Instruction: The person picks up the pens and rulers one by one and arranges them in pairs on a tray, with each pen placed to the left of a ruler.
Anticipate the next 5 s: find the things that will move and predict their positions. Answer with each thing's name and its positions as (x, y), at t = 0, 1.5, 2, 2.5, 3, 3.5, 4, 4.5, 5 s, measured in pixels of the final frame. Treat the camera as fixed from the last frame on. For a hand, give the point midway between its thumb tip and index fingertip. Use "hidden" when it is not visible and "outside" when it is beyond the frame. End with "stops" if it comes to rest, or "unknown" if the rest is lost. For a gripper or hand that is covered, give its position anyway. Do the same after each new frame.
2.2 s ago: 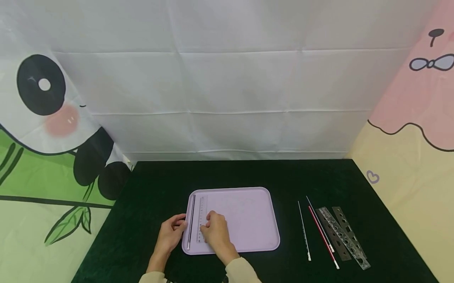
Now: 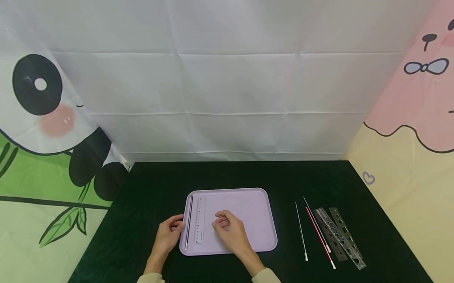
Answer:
right hand: (208, 218) (236, 222) (246, 222) (258, 223) (269, 224) (281, 225) (292, 228) (296, 232) (294, 235)

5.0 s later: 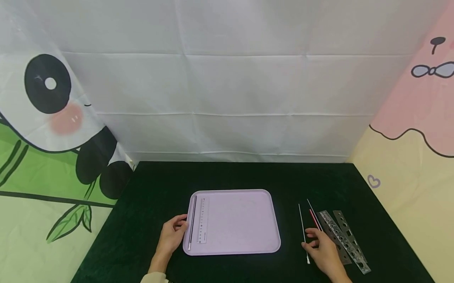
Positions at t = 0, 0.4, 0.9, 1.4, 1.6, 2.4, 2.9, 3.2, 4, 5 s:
black pen refill with white end: (304, 233) (304, 235) (306, 236) (304, 233) (302, 231) (292, 223) (282, 219) (276, 217) (261, 216) (244, 218)
right hand: (298, 237) (297, 238) (298, 237) (297, 234) (296, 232) (286, 225) (276, 220) (270, 218) (255, 215) (238, 217)

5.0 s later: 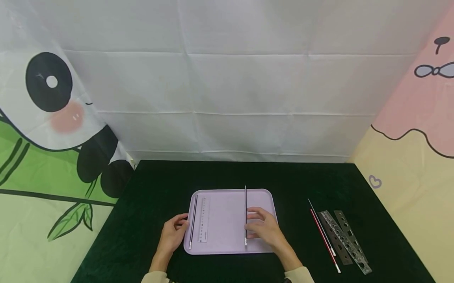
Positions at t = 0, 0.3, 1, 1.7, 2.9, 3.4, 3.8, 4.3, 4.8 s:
black pen refill with white end: (245, 218) (242, 218) (234, 219) (226, 220) (220, 221) stops
right hand: (239, 216) (235, 218) (227, 221) (219, 221) (213, 223) stops

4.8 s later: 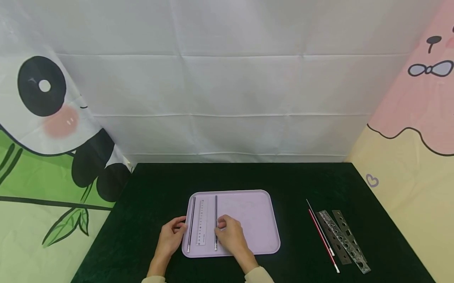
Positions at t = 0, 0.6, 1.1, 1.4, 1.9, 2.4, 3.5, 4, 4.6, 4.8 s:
right hand: (210, 224) (216, 223) (224, 221) (228, 220) (236, 219) (244, 221) (268, 225) (279, 226) (295, 228) (302, 230)

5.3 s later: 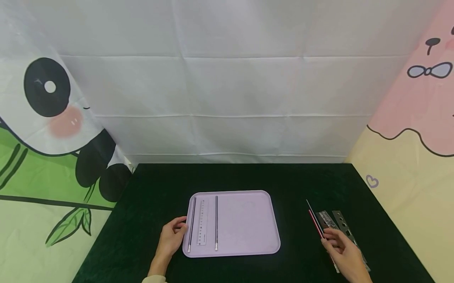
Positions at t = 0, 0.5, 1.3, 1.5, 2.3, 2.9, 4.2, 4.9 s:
gray stencil ruler: (348, 234) (348, 234) (348, 234) (348, 234) (347, 236) (347, 236) (348, 241) (346, 245)
right hand: (315, 234) (327, 238) (341, 243) (342, 245) (341, 248) (340, 246) (343, 245) (341, 249)

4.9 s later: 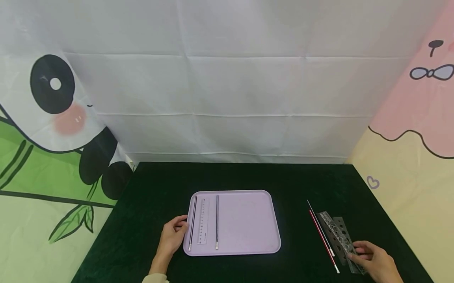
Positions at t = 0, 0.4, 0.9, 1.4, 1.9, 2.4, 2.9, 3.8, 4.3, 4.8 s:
gray stencil ruler: (347, 245) (348, 245) (347, 242) (339, 236) (329, 231) (321, 228) (312, 226) (298, 222) (289, 219) (280, 216)
right hand: (342, 250) (342, 249) (343, 245) (335, 238) (327, 234) (318, 231) (309, 228) (295, 224) (286, 220) (277, 218)

